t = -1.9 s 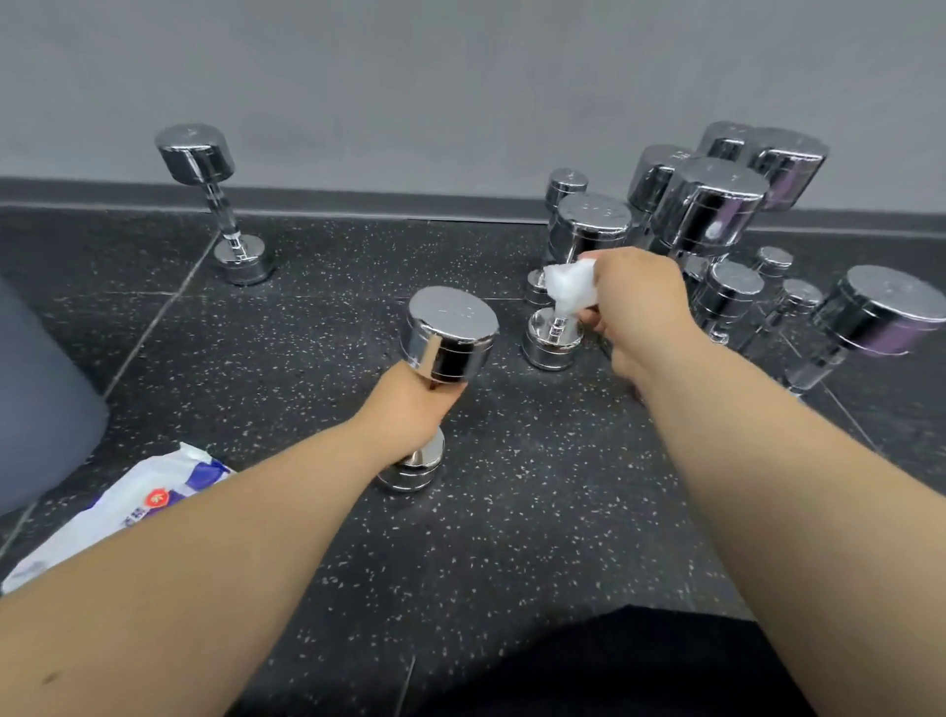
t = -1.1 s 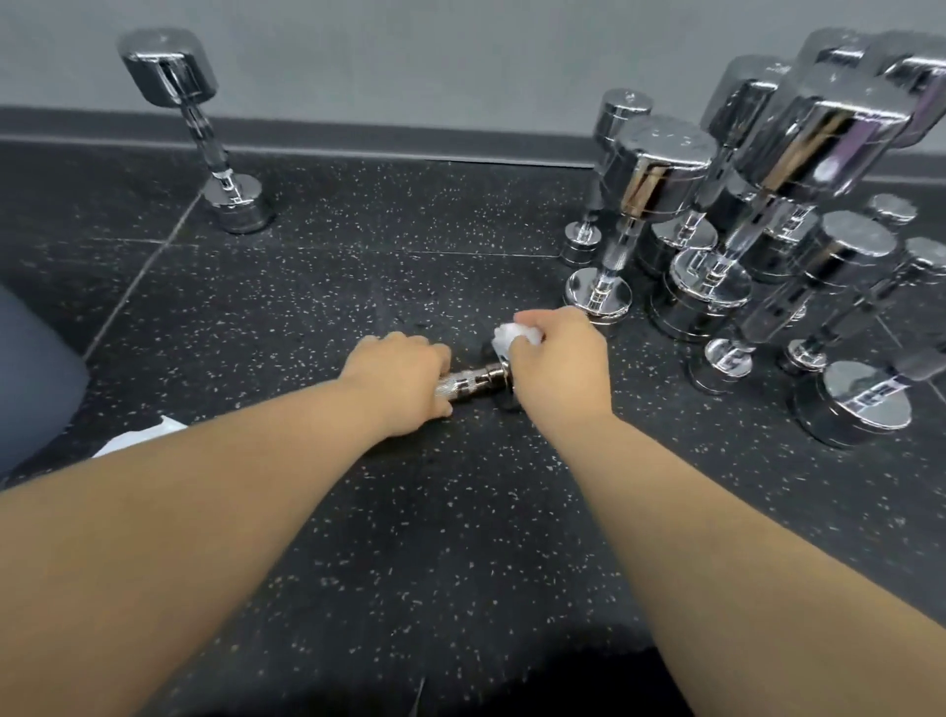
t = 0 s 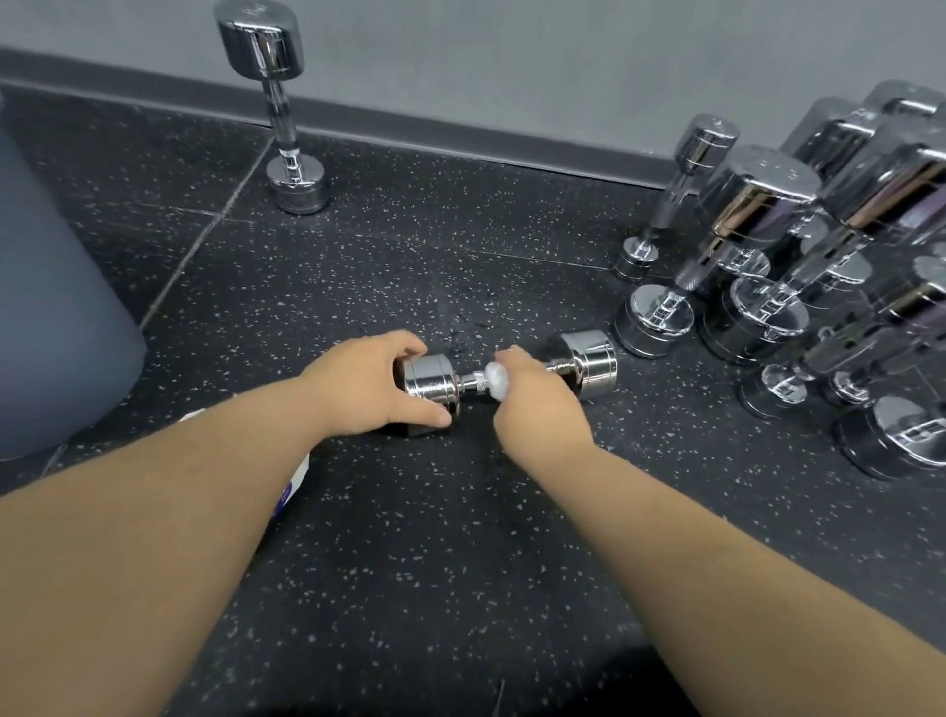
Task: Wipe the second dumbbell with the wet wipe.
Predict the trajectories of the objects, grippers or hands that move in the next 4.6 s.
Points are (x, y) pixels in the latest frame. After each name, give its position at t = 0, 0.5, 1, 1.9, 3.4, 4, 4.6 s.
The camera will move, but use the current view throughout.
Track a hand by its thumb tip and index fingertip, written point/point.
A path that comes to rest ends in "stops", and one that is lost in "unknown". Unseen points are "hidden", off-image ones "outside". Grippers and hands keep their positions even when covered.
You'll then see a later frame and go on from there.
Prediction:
chrome dumbbell: (510, 378) (505, 365) (486, 320) (466, 269) (540, 443) (530, 414) (537, 360)
white wet wipe: (497, 380) (461, 389) (486, 324) (435, 277) (493, 465) (488, 444) (485, 376)
left hand: (454, 417)/(430, 352) (449, 372)/(421, 323) (408, 280)/(405, 308) (369, 225)/(370, 252) (460, 524)/(449, 434) (459, 439)/(436, 373) (468, 404)/(454, 326)
right hand: (521, 397)/(502, 368) (493, 387)/(463, 337) (502, 327)/(498, 282) (453, 281)/(450, 262) (511, 457)/(501, 451) (527, 436)/(486, 388) (486, 361)/(487, 358)

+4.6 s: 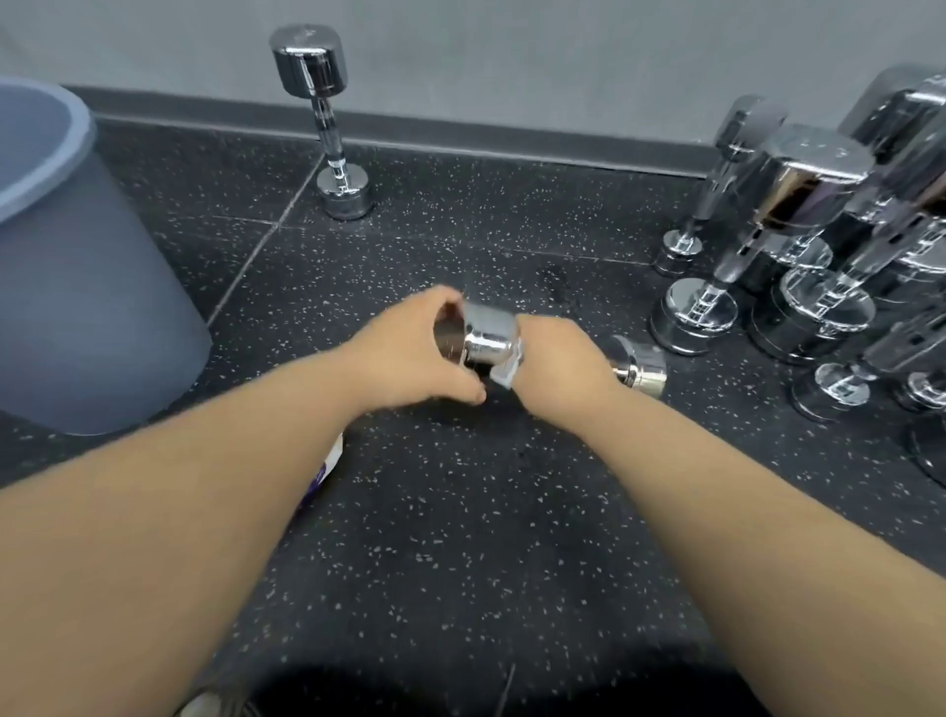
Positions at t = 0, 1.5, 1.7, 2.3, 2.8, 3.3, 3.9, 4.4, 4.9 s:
chrome dumbbell: (554, 352) (471, 403) (471, 395) (474, 397) (469, 400) (470, 399) (470, 399) (466, 383) (462, 389)
white wet wipe: (506, 368) (510, 288) (461, 275) (504, 282) (536, 327) (512, 285) (506, 348) (484, 284) (521, 267)
left hand: (485, 394)/(474, 320) (469, 301)/(464, 299) (445, 322)/(457, 315) (488, 361)/(514, 305) (501, 325)/(560, 270) (482, 301)/(508, 284) (427, 339)/(487, 326) (409, 304)/(436, 253) (410, 309)/(447, 271)
right hand: (507, 354)/(507, 351) (447, 417)/(449, 336) (431, 407)/(464, 369) (434, 397)/(452, 372) (439, 395)/(451, 366) (506, 405)/(519, 305) (535, 283)/(528, 232) (537, 297)/(485, 264) (544, 236)/(469, 284)

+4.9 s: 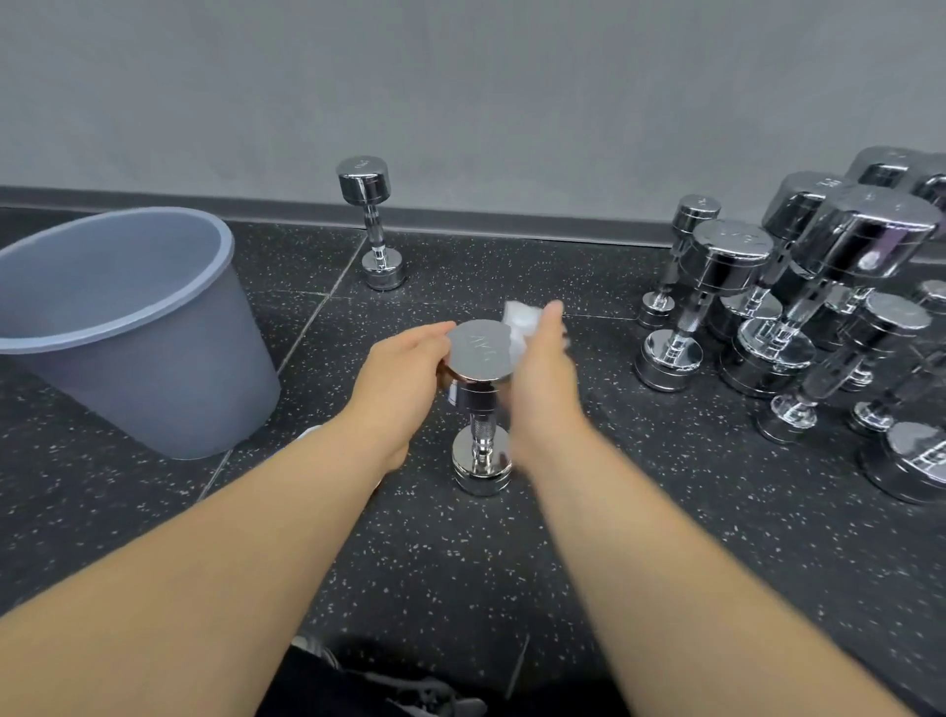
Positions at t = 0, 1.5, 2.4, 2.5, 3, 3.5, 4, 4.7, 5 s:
white wet wipe: (520, 324) (499, 402) (463, 389) (418, 347) (502, 316) (502, 321) (514, 341) (509, 402) (526, 378)
left hand: (448, 352)/(470, 327) (490, 414)/(484, 409) (456, 395)/(483, 420) (442, 354)/(467, 358) (467, 315)/(500, 326) (452, 324)/(465, 337) (440, 337)/(453, 349) stops
right hand: (535, 303)/(485, 336) (538, 359)/(525, 347) (513, 348)/(494, 329) (515, 352)/(499, 330) (526, 339)/(509, 331) (509, 326)/(490, 334) (519, 339)/(490, 340) (503, 404)/(483, 390) (514, 381)/(489, 362)

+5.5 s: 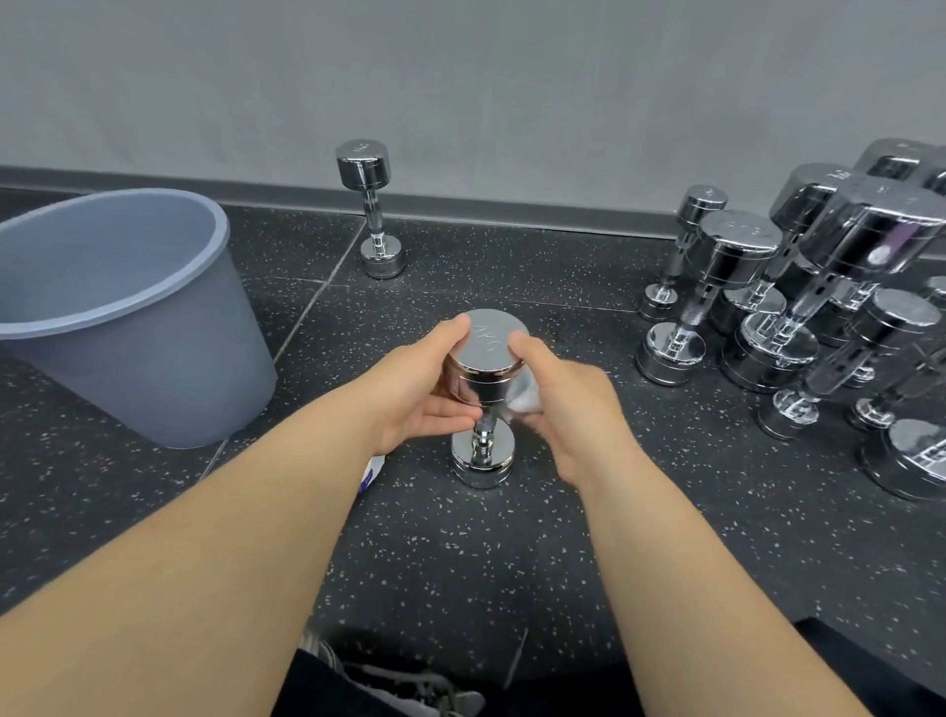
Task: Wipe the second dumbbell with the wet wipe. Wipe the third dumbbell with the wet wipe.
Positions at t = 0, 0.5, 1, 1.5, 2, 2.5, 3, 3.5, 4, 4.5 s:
chrome dumbbell: (485, 399) (483, 397) (483, 400) (485, 402) (485, 398) (486, 400) (417, 287) (363, 243) stops
chrome dumbbell: (699, 300) (699, 300) (699, 300) (699, 300) (699, 300) (699, 300) (699, 300) (699, 300) (699, 300) (671, 311)
white wet wipe: (522, 393) (523, 392) (496, 420) (433, 369) (506, 313) (529, 406) (432, 266) (362, 221) (491, 277) (754, 283)
left hand: (468, 315)/(478, 367) (425, 312)/(468, 371) (427, 325)/(467, 381) (450, 349)/(456, 358) (450, 324)/(474, 331) (474, 320)/(481, 370) (382, 204)/(396, 234) (324, 167)/(339, 201) (410, 204)/(420, 218) (725, 215)/(714, 254)
right hand: (507, 341)/(503, 374) (525, 328)/(492, 349) (508, 423)/(492, 394) (520, 413)/(506, 394) (512, 292)/(488, 298) (520, 337)/(501, 366) (410, 215)/(410, 238) (354, 188)/(351, 204) (510, 273)/(485, 272) (771, 222)/(747, 257)

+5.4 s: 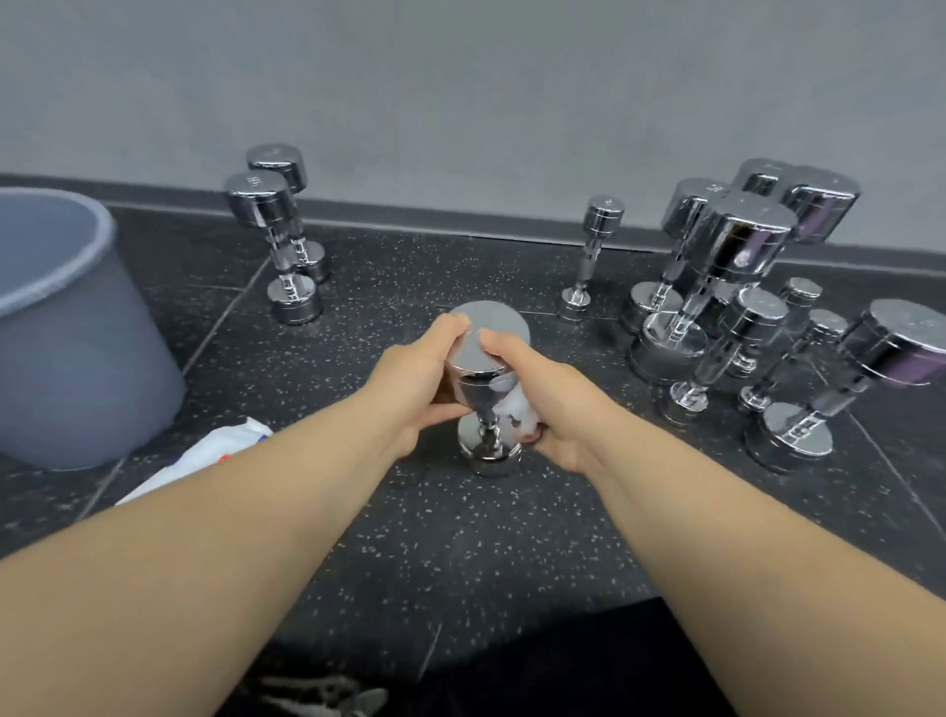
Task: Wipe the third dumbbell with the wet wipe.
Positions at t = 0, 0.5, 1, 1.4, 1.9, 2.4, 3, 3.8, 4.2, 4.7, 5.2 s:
chrome dumbbell: (489, 389) (470, 413) (463, 414) (469, 414) (470, 416) (470, 414) (470, 423) (466, 432) (467, 418) stops
white wet wipe: (516, 408) (542, 322) (442, 342) (469, 354) (502, 336) (472, 352) (505, 353) (503, 374) (503, 326) (529, 324) (511, 411)
left hand: (470, 324)/(478, 347) (448, 373)/(467, 363) (410, 329)/(446, 290) (459, 351)/(458, 359) (492, 318)/(464, 346) (455, 340)/(477, 334) (490, 344)/(507, 335) (472, 363)/(502, 313) (424, 353)/(429, 308) (435, 342)/(453, 318) (431, 343)/(458, 320)
right hand: (469, 333)/(473, 388) (558, 323)/(540, 279) (459, 359)/(416, 315) (465, 412)/(518, 302) (434, 426)/(477, 352) (436, 427)/(475, 351) (440, 421)/(471, 350) (468, 396)/(517, 282) (537, 347)/(504, 366) (528, 360)/(501, 376) (513, 424)/(499, 426)

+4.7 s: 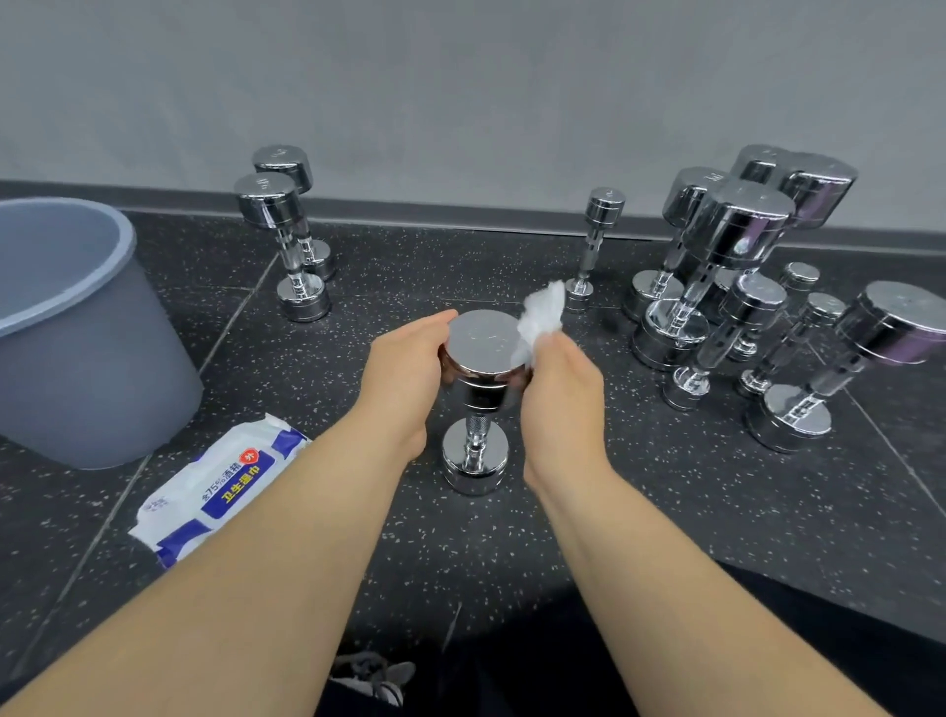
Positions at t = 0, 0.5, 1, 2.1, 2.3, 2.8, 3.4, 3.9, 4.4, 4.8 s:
white wet wipe: (541, 316) (524, 399) (526, 400) (465, 393) (466, 390) (438, 382) (451, 345) (451, 321) (473, 308) (502, 326)
left hand: (450, 336)/(466, 312) (447, 337)/(472, 314) (442, 346)/(457, 331) (453, 404)/(461, 395) (454, 405)/(455, 395) (428, 387)/(448, 399) (429, 345)/(463, 345) (444, 291)/(472, 315) (413, 298)/(460, 319) (433, 293)/(480, 320)
right hand: (540, 350)/(516, 367) (527, 412)/(513, 414) (523, 409)/(517, 409) (473, 420)/(499, 411) (502, 387)/(512, 388) (533, 366)/(522, 362) (526, 360)/(505, 368) (529, 348)/(508, 361) (505, 299)/(473, 324) (513, 307)/(503, 316)

